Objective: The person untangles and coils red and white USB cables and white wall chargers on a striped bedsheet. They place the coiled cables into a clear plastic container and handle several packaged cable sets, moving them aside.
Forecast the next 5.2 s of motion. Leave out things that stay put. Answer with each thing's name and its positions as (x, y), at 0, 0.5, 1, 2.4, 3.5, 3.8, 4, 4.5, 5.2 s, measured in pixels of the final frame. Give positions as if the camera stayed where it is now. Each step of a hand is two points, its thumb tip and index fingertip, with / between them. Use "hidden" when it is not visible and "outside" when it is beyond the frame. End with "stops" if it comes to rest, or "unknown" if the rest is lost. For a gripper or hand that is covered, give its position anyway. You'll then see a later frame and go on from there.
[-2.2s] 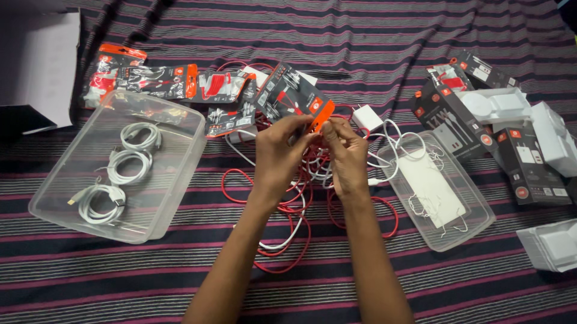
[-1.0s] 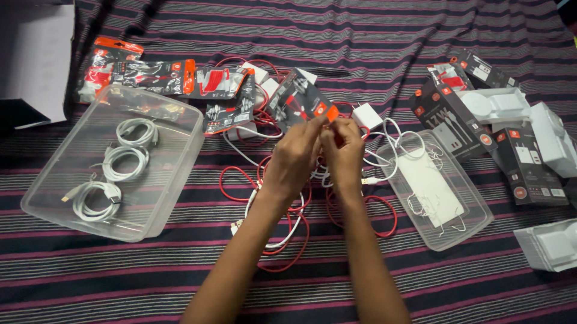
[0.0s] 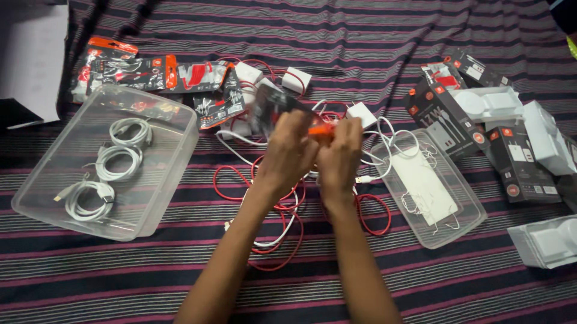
black and orange cable pouch: (287, 113) (310, 98) (313, 99) (280, 127) (286, 133) (284, 133) (286, 134) (279, 135) (277, 137)
coiled red USB cable: hidden hidden hidden (375, 120) (351, 135) (347, 131) (337, 134) (331, 135) hidden
left hand: (313, 138)/(310, 125) (326, 142)/(325, 125) (335, 156)/(332, 140) (307, 144)/(294, 96) (312, 140)/(312, 101) (312, 147)/(313, 101) (311, 142)/(317, 105) (306, 142)/(310, 108) (327, 165)/(325, 108)
right hand: (320, 130)/(335, 133) (339, 135)/(332, 123) (330, 138)/(337, 121) (401, 111)/(396, 97) (337, 121)/(352, 118) (333, 123)/(345, 116) (344, 118)/(346, 118) (334, 127)/(336, 114) (327, 128)/(331, 124)

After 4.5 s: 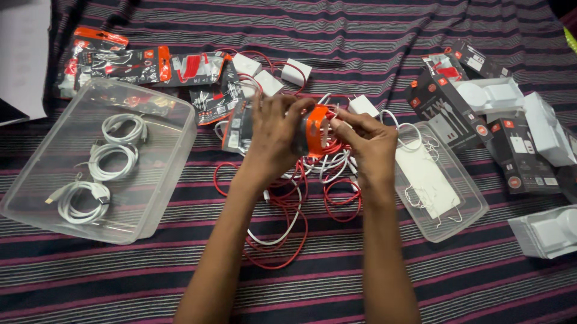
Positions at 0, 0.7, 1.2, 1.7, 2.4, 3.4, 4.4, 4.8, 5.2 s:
black and orange cable pouch: (278, 129) (276, 130) (284, 106) (269, 84) (274, 92) (308, 102) (315, 113) (318, 120) (316, 125)
left hand: (305, 137)/(310, 100) (327, 160)/(325, 101) (319, 129)/(312, 102) (302, 116)/(301, 113) (311, 114)/(310, 114) (313, 134)/(331, 89) (295, 116)/(307, 101) (304, 123)/(318, 106) (299, 125)/(311, 109)
right hand: (335, 121)/(337, 107) (328, 122)/(332, 118) (335, 117)/(341, 116) (318, 121)/(324, 108) (319, 126)/(327, 112) (315, 134)/(333, 102) (319, 127)/(324, 114) (334, 136)/(331, 127) (318, 136)/(320, 124)

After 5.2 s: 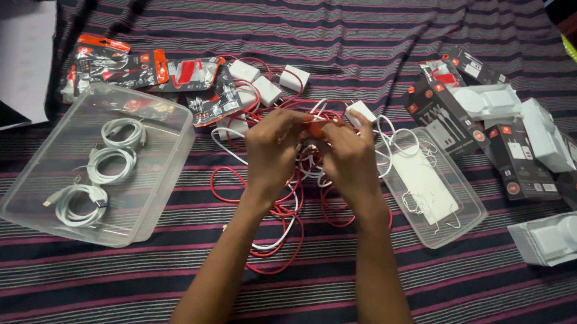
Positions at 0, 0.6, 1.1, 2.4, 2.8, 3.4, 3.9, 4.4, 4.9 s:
black and orange cable pouch: (314, 131) (306, 137) (312, 146) (311, 141) (383, 83) (362, 75) stops
long red USB cable: hidden hidden hidden hidden hidden hidden hidden (297, 113) (359, 78)
left hand: (297, 130)/(309, 115) (326, 143)/(327, 122) (312, 130)/(311, 127) (287, 114)/(284, 117) (261, 119)/(265, 99) (249, 113)/(251, 110) (263, 131)/(268, 118) (246, 128)/(253, 114) (246, 129)/(247, 102)
right hand: (316, 141)/(318, 129) (326, 140)/(326, 129) (319, 131)/(325, 130) (322, 139)/(323, 126) (410, 96)/(414, 87) (366, 100)/(367, 92) (295, 133)/(291, 119) (296, 127)/(300, 122) (369, 94)/(373, 85)

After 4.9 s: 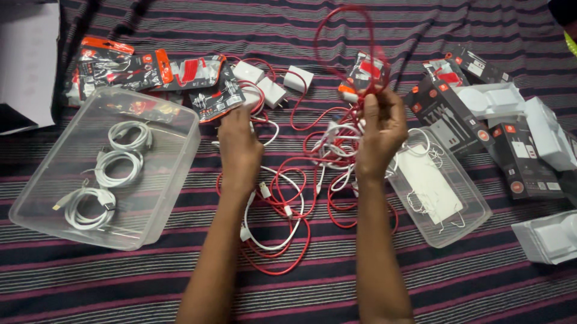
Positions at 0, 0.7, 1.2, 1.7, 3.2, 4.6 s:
long red USB cable: (361, 81) (278, 107) (300, 102) (292, 99) (237, 52) (171, 102)
left hand: (249, 133)/(250, 106) (270, 111)/(271, 109) (228, 93)/(235, 88) (226, 91)/(234, 91) (186, 88)/(203, 69) (118, 94)/(143, 113)
right hand: (371, 97)/(375, 88) (282, 132)/(287, 103) (372, 96)/(357, 95) (356, 108)/(368, 94) (364, 96)/(356, 100) (414, 87)/(413, 89)

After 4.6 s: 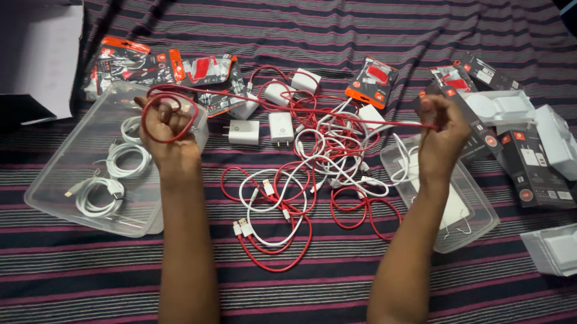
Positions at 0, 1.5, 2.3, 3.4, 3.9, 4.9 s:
long red USB cable: (185, 103) (253, 105) (236, 106) (316, 131) (247, 96) (313, 125)
left hand: (135, 95)/(157, 114) (253, 99)/(266, 115) (244, 95)/(225, 64) (298, 135)/(331, 146) (220, 87)/(243, 61) (298, 125)/(325, 138)
right hand: (423, 92)/(423, 94) (412, 113)/(412, 87) (281, 167)/(275, 158) (351, 107)/(349, 102) (286, 151)/(274, 133) (340, 109)/(343, 104)

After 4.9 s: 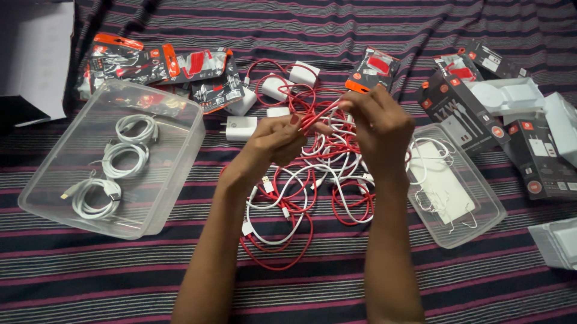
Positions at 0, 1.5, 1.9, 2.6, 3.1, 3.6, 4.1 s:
long red USB cable: (312, 119) (246, 96) (270, 105) (323, 131) (247, 96) (259, 110) (297, 117)
left hand: (296, 119)/(325, 132) (217, 86)/(233, 78) (276, 98)/(296, 99) (319, 137)/(329, 160) (216, 77)/(238, 95) (253, 92)/(265, 112) (291, 111)/(296, 133)
right hand: (340, 101)/(343, 96) (306, 154)/(281, 131) (288, 169)/(283, 157) (338, 108)/(339, 108) (295, 138)/(287, 127) (275, 152)/(273, 146) (296, 130)/(304, 121)

